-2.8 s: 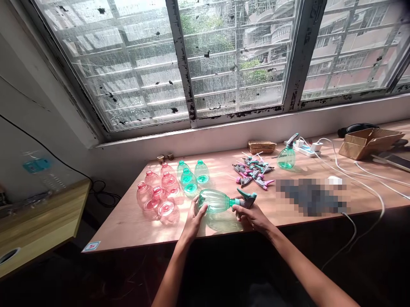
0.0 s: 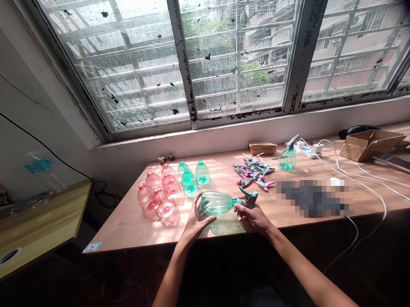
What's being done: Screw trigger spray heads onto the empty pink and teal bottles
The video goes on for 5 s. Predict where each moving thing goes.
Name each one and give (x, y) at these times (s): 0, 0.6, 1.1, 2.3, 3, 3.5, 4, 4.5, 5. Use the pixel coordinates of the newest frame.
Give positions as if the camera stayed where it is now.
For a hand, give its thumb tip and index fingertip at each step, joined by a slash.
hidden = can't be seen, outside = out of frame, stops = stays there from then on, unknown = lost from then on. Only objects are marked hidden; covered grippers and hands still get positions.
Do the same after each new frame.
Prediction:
left hand: (214, 215)/(202, 192) (208, 207)/(206, 193) (208, 205)/(205, 193) (211, 212)/(203, 194) stops

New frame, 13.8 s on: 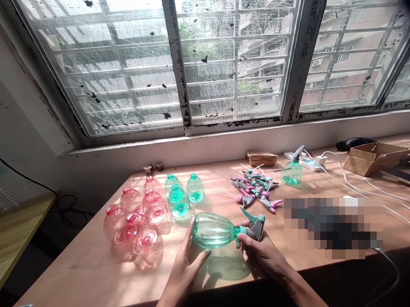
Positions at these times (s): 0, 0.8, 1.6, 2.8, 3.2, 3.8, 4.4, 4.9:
teal plastic bottle: (214, 231) (214, 231) (215, 231) (203, 262) (205, 278) (205, 287) (262, 217) hidden
teal and grey spray head: (256, 228) (254, 229) (253, 227) (261, 247) (258, 247) (253, 246) (288, 198) hidden
left hand: (206, 247)/(194, 218) (200, 242)/(195, 226) (199, 244)/(186, 221) (187, 296)/(180, 225) (187, 248)/(194, 237) (208, 295)/(190, 258) (227, 278)/(222, 236) (148, 230)/(117, 214)
right hand: (238, 232)/(239, 227) (237, 234)/(237, 227) (237, 232)/(239, 240) (239, 248)/(248, 271) unknown

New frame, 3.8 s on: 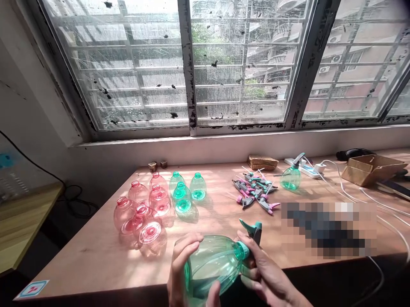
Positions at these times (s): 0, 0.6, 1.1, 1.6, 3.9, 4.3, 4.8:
teal plastic bottle: (211, 266) (260, 217) hidden hidden (304, 188) stops
teal and grey spray head: (252, 238) (285, 200) hidden hidden (311, 170) stops
pink plastic bottle: (149, 231) (149, 231) (152, 233) (172, 226) (210, 236) stops
pink and grey spray head: (268, 206) (268, 206) (268, 206) (268, 206) (245, 239) stops
left hand: (212, 275)/(198, 244) (227, 266)/(224, 229) (157, 220)/(130, 204) (178, 226)/(165, 209) (198, 230)/(193, 218) (201, 237)/(194, 214) (202, 242)/(192, 214)
right hand: (240, 232)/(248, 253) (264, 212)/(268, 206) unknown

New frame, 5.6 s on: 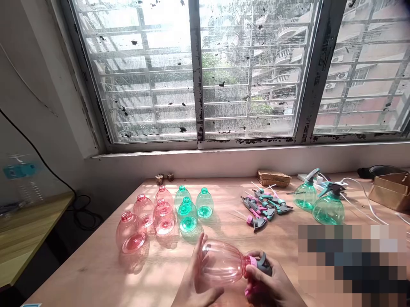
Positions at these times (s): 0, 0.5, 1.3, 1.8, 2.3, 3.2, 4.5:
pink and grey spray head: (259, 270) (259, 270) (259, 273) (261, 272) (263, 273) (265, 272) (267, 268)
left hand: (217, 288)/(201, 237) (215, 289)/(202, 237) (213, 279)/(203, 240) (219, 290)/(204, 241) (223, 288)/(203, 237) (226, 290)/(202, 237) (227, 288)/(205, 237)
right hand: (246, 265)/(248, 261) (248, 264)/(248, 260) (247, 267)/(249, 261) (250, 272)/(252, 264) (250, 273)/(252, 264) (251, 272)/(254, 266) (256, 266)/(258, 258)

